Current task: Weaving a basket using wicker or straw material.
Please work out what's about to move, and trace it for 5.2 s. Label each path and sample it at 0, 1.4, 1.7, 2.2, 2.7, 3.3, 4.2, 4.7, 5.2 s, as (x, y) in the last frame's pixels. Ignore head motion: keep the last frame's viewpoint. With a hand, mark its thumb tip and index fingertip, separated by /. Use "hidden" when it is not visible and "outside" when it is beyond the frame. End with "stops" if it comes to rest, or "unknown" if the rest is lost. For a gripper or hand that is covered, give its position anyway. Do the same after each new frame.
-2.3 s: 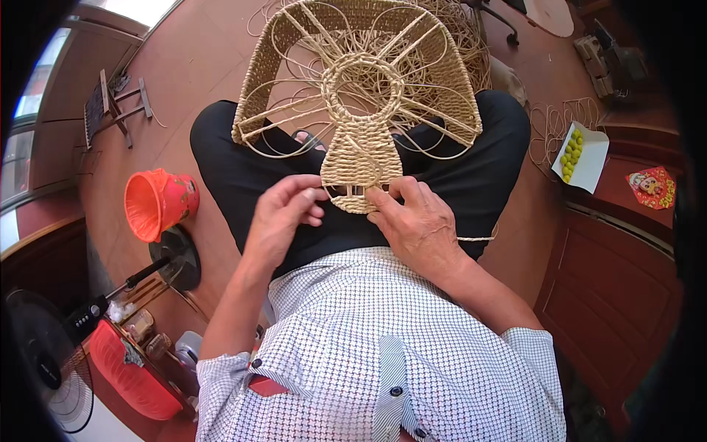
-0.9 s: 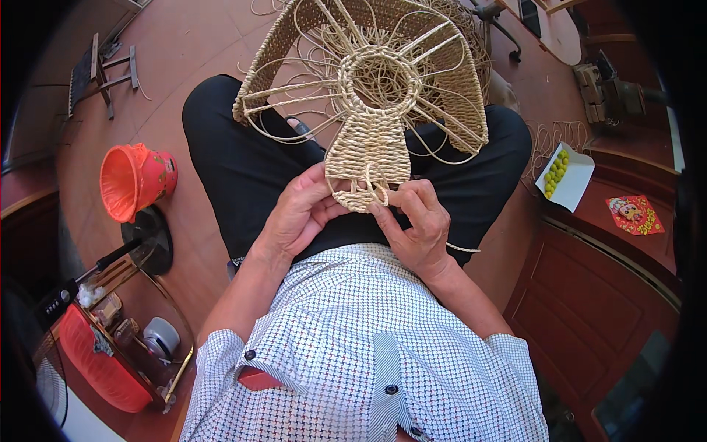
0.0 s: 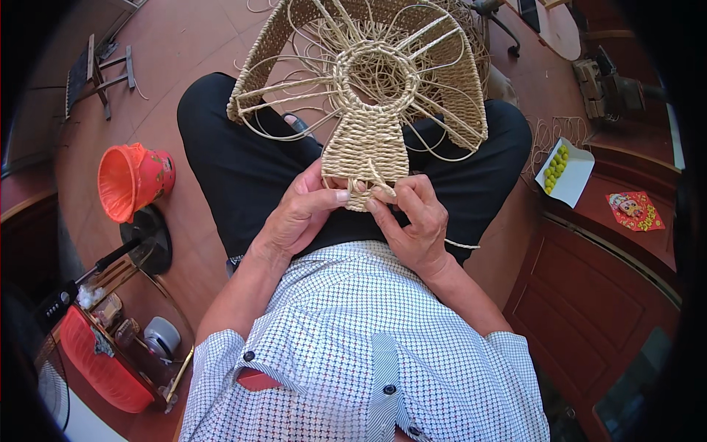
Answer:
straw weaving cord: (378, 181) (455, 242) (456, 242) (340, 181) (286, 144) (283, 138) (276, 181) (205, 196) (217, 157)
left hand: (346, 193)/(356, 153) (350, 190)/(337, 187) (347, 185)/(339, 186) (327, 188)/(311, 204) (230, 108)/(247, 114) (329, 182)/(317, 147) (214, 166)/(232, 148) (117, 196)/(119, 200) (298, 187)/(301, 168)
right hand: (374, 203)/(385, 199) (370, 213)/(377, 195) (371, 211)/(380, 188) (371, 209)/(362, 188) (345, 207)/(341, 186) (343, 205)/(344, 189) (338, 203)/(340, 191) (322, 195)/(328, 196) (331, 188)/(341, 181)

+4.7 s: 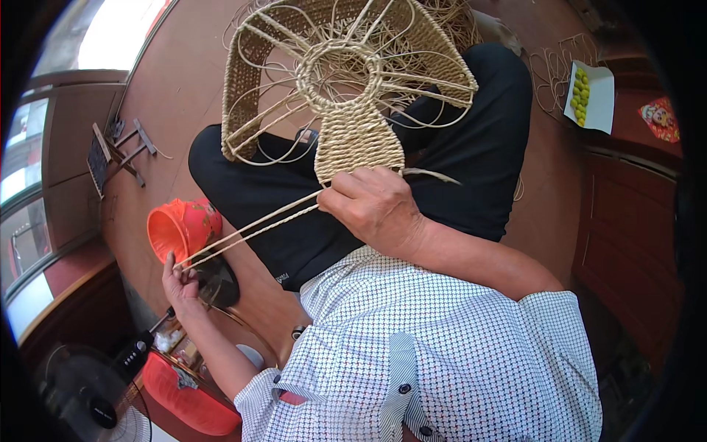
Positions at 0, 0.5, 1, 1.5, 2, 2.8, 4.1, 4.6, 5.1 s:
straw weaving cord: (249, 229) (232, 200) (256, 256) (288, 208) (278, 195) (282, 208) (200, 226) (231, 212) (230, 211)
left hand: (168, 252)/(171, 255) (311, 203)/(309, 185) (139, 225)/(138, 217) (333, 212)/(340, 186) (326, 203)/(314, 177) (257, 212)/(249, 197) (78, 255)/(75, 254) (305, 258)/(324, 257) (357, 200)/(357, 167)
right hand: (334, 205)/(340, 203) (338, 196)/(343, 188) (353, 177)/(352, 170) (352, 172)/(356, 167) (355, 180)/(349, 175) (335, 205)/(328, 194) (329, 200)/(334, 195) (343, 183)/(334, 194) (335, 189)/(336, 184)

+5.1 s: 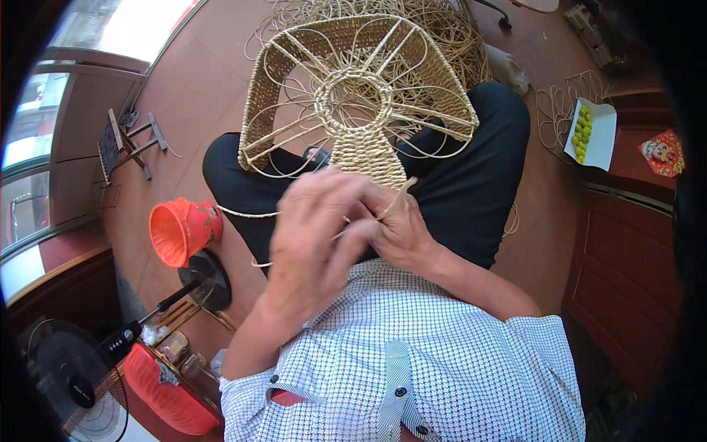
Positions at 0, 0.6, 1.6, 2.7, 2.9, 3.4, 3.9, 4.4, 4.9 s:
straw weaving cord: (243, 214) (272, 154) (236, 226) (240, 234) (238, 236) (235, 233) (242, 223) (251, 222) (255, 218)
left hand: (361, 218)/(364, 188) (299, 210)/(302, 195) (346, 208)/(342, 198) (376, 217)/(387, 195) (374, 213)/(382, 186) (356, 205)/(353, 194) (359, 202)/(357, 193) (370, 201)/(372, 190) (380, 198)/(387, 187)
right hand: (341, 206)/(342, 201) (408, 193)/(416, 176) (369, 210)/(363, 180) (376, 212)/(375, 181) (384, 209)/(382, 180) (393, 202)/(391, 179) (392, 202)/(383, 177) (398, 210)/(398, 181) (396, 212)/(397, 177)

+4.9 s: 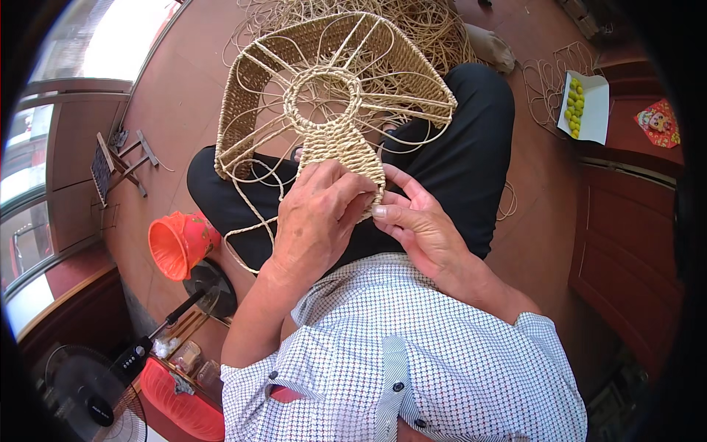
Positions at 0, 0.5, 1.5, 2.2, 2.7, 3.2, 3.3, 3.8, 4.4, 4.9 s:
straw weaving cord: (237, 231) (243, 228) (421, 196) (434, 191) (410, 192) (456, 176) (456, 176) (454, 184) (463, 199) (480, 211)
left hand: (361, 197)/(366, 185) (451, 226)/(461, 208) (344, 233)/(337, 194) (304, 205)/(308, 202) (321, 204)/(322, 213) (329, 209)/(335, 210) (331, 210)/(338, 210) (315, 203)/(333, 192) (381, 209)/(371, 181) (363, 202)/(366, 175)
right hand: (379, 209)/(380, 171) (395, 206)/(395, 163) (465, 187)/(468, 149) (466, 177)/(477, 169) (416, 199)/(416, 171) (412, 200)/(415, 202) (412, 200)/(413, 201) (404, 196)/(403, 196) (396, 193)/(396, 193) (395, 192)/(400, 180)

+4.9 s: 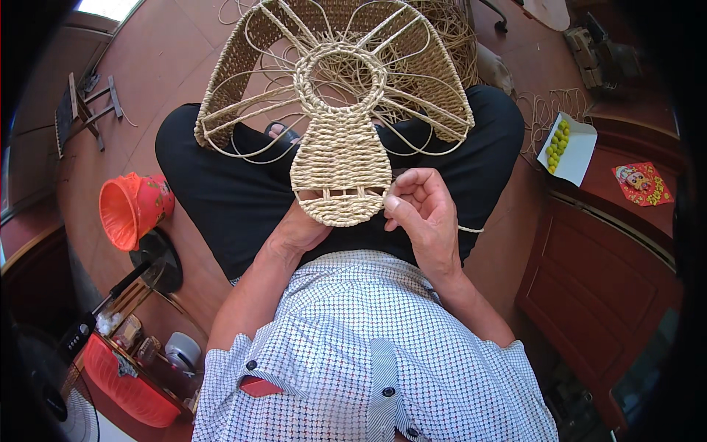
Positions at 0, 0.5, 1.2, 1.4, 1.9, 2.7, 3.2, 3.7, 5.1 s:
straw weaving cord: (470, 230) (470, 229) (387, 203) (406, 194) (488, 188) (432, 230) (373, 247) (376, 251) (419, 152)
left hand: (350, 197)/(355, 168) (344, 189)/(355, 164) (338, 177)/(355, 154) (343, 172)/(364, 151) (395, 206)/(415, 187) (357, 197)/(370, 177) (343, 190)/(354, 163) (344, 188)/(351, 154) (172, 169)/(187, 165)
right hand: (391, 195)/(396, 183) (389, 198)/(391, 187) (391, 193)/(393, 196) (447, 172)/(436, 194) (576, 176)/(573, 187) (487, 183)/(486, 173) (387, 188)/(389, 168) (380, 197)/(382, 176) (520, 138)/(514, 139)

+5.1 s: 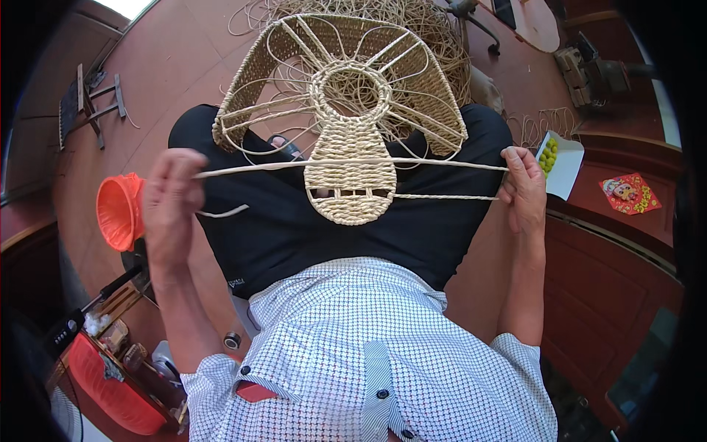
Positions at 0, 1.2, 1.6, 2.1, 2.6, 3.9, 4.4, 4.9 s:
straw weaving cord: (420, 161) (455, 162) (449, 161) (450, 161) (451, 158) (418, 89) (427, 105) (423, 132)
left hand: (188, 163)/(202, 161) (292, 171)/(296, 163) (302, 184)/(304, 170) (344, 213)/(339, 165) (341, 211)/(330, 168) (344, 211)/(335, 162) (335, 211)/(308, 168) (307, 191)/(310, 181)
right hand: (509, 152)/(503, 153) (408, 201)/(409, 189) (421, 196)/(423, 188) (403, 202)/(412, 203) (394, 214)/(405, 213) (363, 195)/(363, 187) (339, 197)/(344, 187) (341, 198)/(338, 189)

